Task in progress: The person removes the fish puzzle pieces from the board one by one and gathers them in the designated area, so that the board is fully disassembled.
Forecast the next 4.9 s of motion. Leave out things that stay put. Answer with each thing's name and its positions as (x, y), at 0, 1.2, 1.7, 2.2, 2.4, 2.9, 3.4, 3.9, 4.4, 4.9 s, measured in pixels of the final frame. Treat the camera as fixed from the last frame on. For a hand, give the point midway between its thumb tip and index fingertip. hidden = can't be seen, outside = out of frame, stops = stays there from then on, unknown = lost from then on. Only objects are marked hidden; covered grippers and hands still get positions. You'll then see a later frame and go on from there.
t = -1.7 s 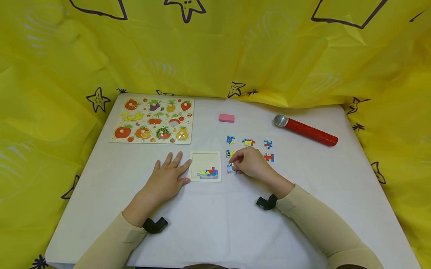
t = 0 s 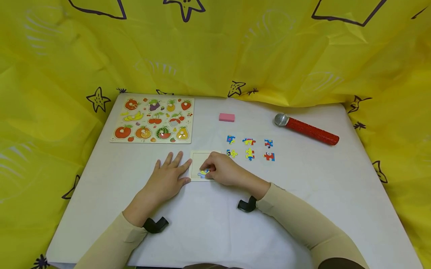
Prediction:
yellow and blue puzzle edge piece: (203, 173) (202, 174) (209, 171) (233, 170) (241, 170) (248, 169) stops
right hand: (205, 174) (205, 175) (212, 170) (235, 170) (246, 170) (252, 168) (252, 168) (226, 170) (213, 176) (214, 176)

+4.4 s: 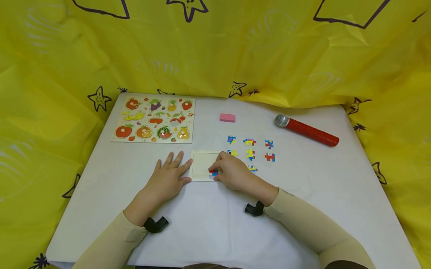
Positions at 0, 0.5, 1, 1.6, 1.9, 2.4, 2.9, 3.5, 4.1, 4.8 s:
red and blue puzzle corner piece: (213, 173) (214, 173) (214, 173) (212, 173) (212, 173) (224, 170) (257, 171) (272, 172) (270, 170) hidden
right hand: (214, 176) (215, 176) (215, 175) (213, 174) (214, 173) (225, 171) (258, 171) (275, 171) (273, 169) unknown

